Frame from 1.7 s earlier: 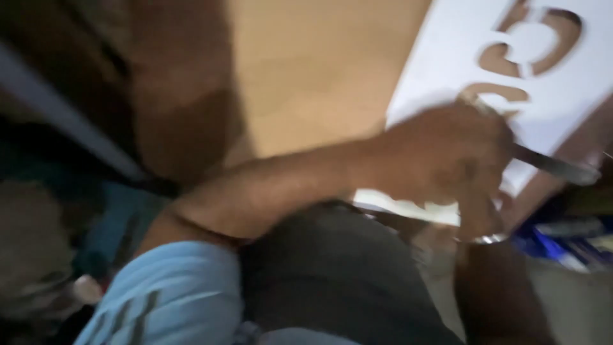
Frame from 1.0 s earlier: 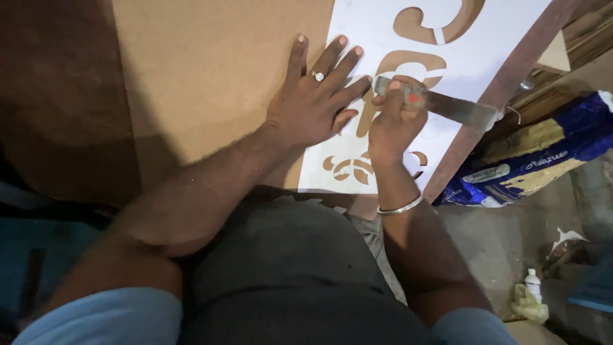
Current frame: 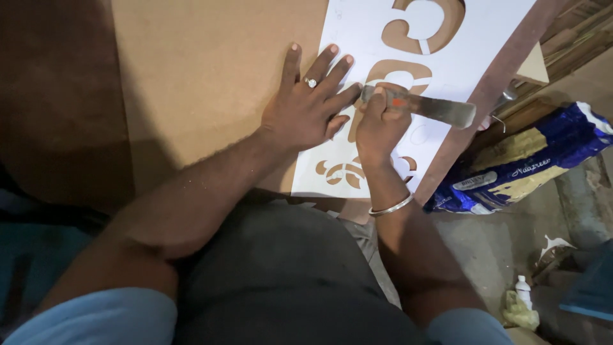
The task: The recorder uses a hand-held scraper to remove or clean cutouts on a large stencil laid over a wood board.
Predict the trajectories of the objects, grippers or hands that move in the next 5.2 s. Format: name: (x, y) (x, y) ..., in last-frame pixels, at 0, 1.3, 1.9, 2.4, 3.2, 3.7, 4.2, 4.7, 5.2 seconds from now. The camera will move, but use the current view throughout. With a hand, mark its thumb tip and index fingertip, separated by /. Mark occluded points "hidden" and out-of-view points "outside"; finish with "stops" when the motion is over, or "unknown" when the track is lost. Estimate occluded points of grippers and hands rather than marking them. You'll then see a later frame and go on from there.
flat metal scraper blade with orange mark: (419, 105) (460, 166) (440, 108) (437, 36) (434, 36) (436, 31) (433, 27) (464, 25) outside
large white paper stencil: (423, 57) (416, 37) (413, 22) (413, 22) (413, 22) (413, 22) (413, 22) (436, 6) outside
left hand: (345, 121)/(356, 85) (341, 90)/(342, 39) (344, 94)/(355, 46) (346, 93)/(356, 42) (348, 92)/(356, 42) (348, 92)/(357, 43) (349, 89)/(357, 43) (349, 85)/(364, 37) (348, 76)/(367, 30)
right hand: (382, 92)/(376, 88) (442, 139)/(436, 134) (410, 92)/(404, 87) (390, 34)/(381, 39) (388, 34)/(381, 38) (390, 30)/(380, 40) (389, 32)/(381, 43) (406, 27)/(400, 29) (396, 9)/(394, 19)

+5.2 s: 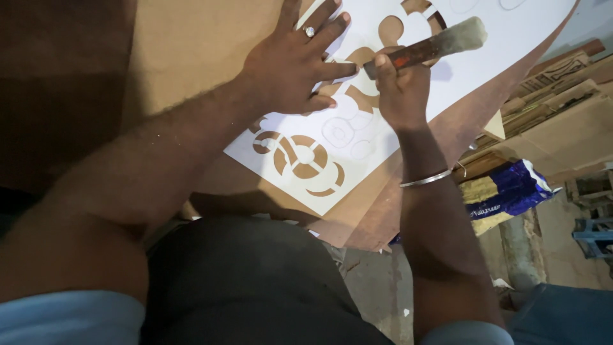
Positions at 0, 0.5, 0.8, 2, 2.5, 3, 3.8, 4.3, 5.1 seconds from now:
flat metal scraper blade with orange mark: (424, 51) (417, 50) (414, 47) (424, 59) (422, 64) (420, 66) (416, 67) (415, 65) (419, 147)
right hand: (377, 55)/(374, 63) (373, 55)/(370, 66) (371, 57)/(374, 66) (378, 61)/(376, 64) (378, 64)/(377, 64) (378, 67)/(375, 66) (376, 69)/(374, 67) (373, 68)/(372, 66) (398, 124)/(392, 116)

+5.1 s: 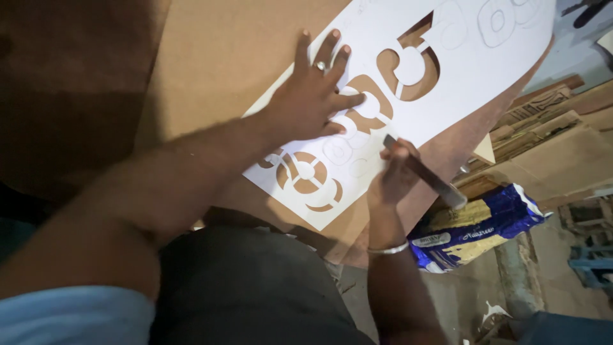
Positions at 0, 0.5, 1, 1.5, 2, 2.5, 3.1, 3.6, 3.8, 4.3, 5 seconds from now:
flat metal scraper blade with orange mark: (424, 172) (417, 198) (421, 195) (416, 194) (414, 196) (417, 189) (415, 175) (433, 151) (450, 128) (468, 110) (388, 154)
large white paper stencil: (410, 79) (409, 76) (409, 76) (409, 76) (409, 76) (409, 76) (400, 62) (387, 45) (375, 50) (368, 65) (419, 48)
left hand: (341, 134)/(361, 99) (342, 131)/(351, 88) (336, 138)/(344, 116) (331, 129)/(339, 110) (330, 107)/(343, 78) (330, 108)/(337, 73) (328, 114)/(343, 74) (326, 127)/(339, 87) (327, 134)/(343, 94) (322, 161)/(337, 124) (329, 101)/(358, 48)
right hand: (404, 150)/(398, 142) (399, 184)/(398, 181) (409, 183)/(402, 180) (400, 180)/(390, 177) (392, 178)/(388, 173) (398, 176)/(390, 170) (391, 164)/(383, 161) (402, 144)/(401, 141) (417, 126)/(410, 123) (428, 111)/(421, 109) (363, 149)/(351, 149)

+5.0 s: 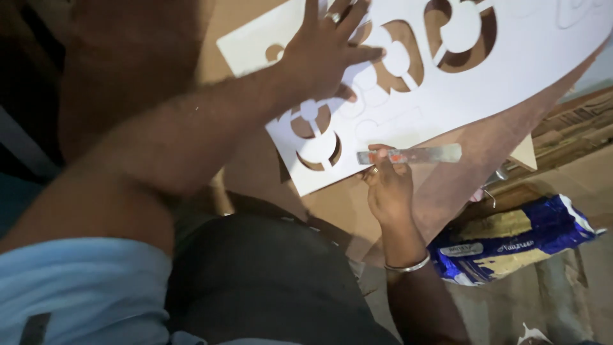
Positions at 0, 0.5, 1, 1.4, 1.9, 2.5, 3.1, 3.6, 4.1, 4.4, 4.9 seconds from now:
flat metal scraper blade with orange mark: (410, 155) (398, 122) (401, 124) (400, 129) (427, 101) (403, 59) (401, 52) (395, 44) (407, 51) (415, 45) (406, 35)
large white paper stencil: (445, 48) (441, 27) (443, 20) (438, 26) (441, 17) stops
left hand: (352, 100)/(382, 49) (355, 81)/(372, 44) (364, 93)/(378, 55) (332, 95)/(335, 41) (338, 100)/(338, 41) (338, 102)/(333, 34) stops
right hand: (384, 150)/(372, 149) (371, 113)/(360, 110) (371, 114)/(362, 110) (371, 120)/(362, 116) (388, 93)/(388, 87) (362, 62)/(358, 64) (361, 57)/(358, 60) (357, 64)/(359, 68) (361, 65)/(362, 70) (370, 55)/(368, 61) (366, 55)/(368, 58)

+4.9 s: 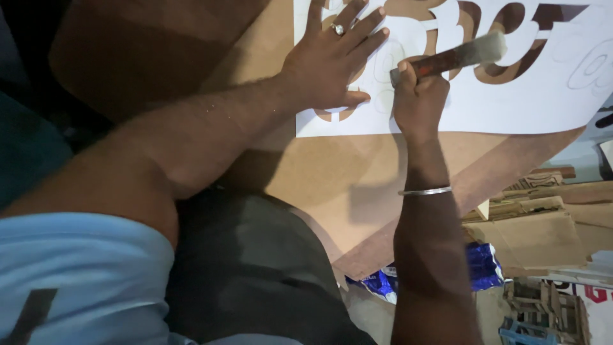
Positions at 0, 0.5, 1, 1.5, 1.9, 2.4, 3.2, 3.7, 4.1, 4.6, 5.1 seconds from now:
flat metal scraper blade with orange mark: (448, 60) (443, 56) (459, 40) (454, 36) (457, 20) (448, 22) (462, 38) (457, 23) (454, 26) (450, 91) (451, 86)
right hand: (406, 65)/(403, 68) (401, 72)/(401, 78) (412, 41)/(403, 48) (407, 31)/(397, 44) (407, 26)/(402, 43) (402, 39)/(399, 55) (415, 31)/(405, 42) (410, 37)/(407, 50) (408, 45)/(406, 61) (412, 69)/(410, 67) (412, 67)/(407, 68)

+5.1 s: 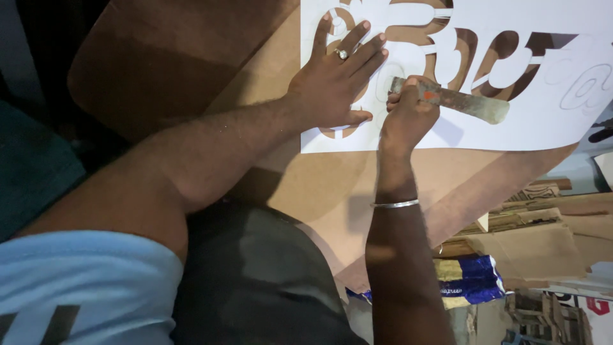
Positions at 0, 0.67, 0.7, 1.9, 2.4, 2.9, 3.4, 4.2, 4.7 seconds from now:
flat metal scraper blade with orange mark: (450, 99) (448, 100) (448, 100) (447, 98) (444, 94) (449, 86) (446, 83) (446, 79) (446, 76)

